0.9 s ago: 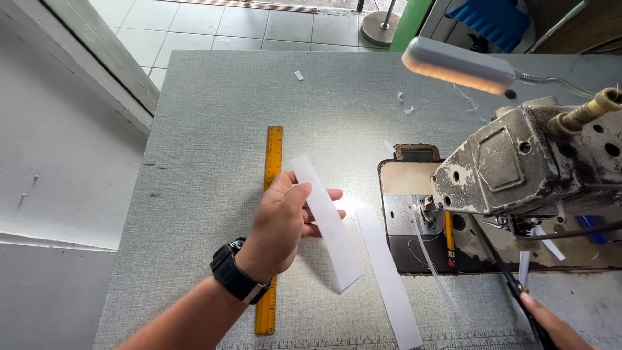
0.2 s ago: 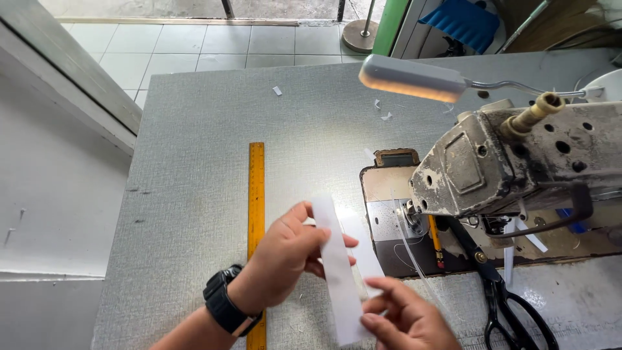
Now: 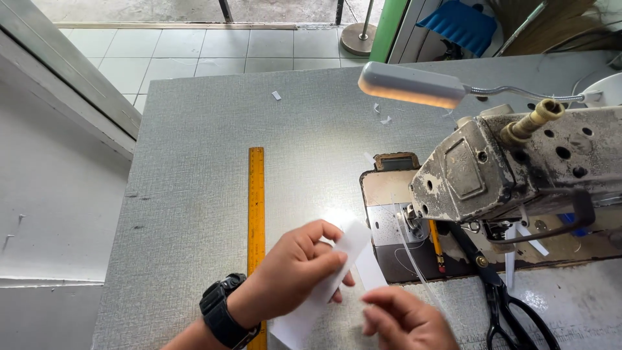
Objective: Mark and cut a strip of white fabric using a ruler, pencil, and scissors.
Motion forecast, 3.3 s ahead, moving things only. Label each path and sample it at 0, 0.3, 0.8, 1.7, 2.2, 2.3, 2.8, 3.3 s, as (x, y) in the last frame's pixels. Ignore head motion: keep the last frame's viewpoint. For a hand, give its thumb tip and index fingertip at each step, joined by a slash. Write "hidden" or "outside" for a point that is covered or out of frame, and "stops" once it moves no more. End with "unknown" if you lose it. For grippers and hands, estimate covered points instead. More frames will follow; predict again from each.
white fabric strip: (326, 286) (364, 290) (357, 276) (366, 297) (379, 282) (375, 275) (375, 283) (366, 312)
left hand: (346, 258)/(344, 251) (362, 292)/(369, 275) (379, 280)/(372, 265) (380, 301)/(387, 279) (378, 291)/(376, 289) (375, 287)/(374, 283) (377, 296)/(370, 292) (378, 294)/(378, 293)
right hand: (369, 313)/(362, 303) (393, 283)/(385, 288) (386, 292)/(371, 282) (396, 307)/(400, 293) (394, 304)/(387, 290) (395, 300)/(388, 287) (387, 288)/(382, 281) (386, 289)/(380, 292)

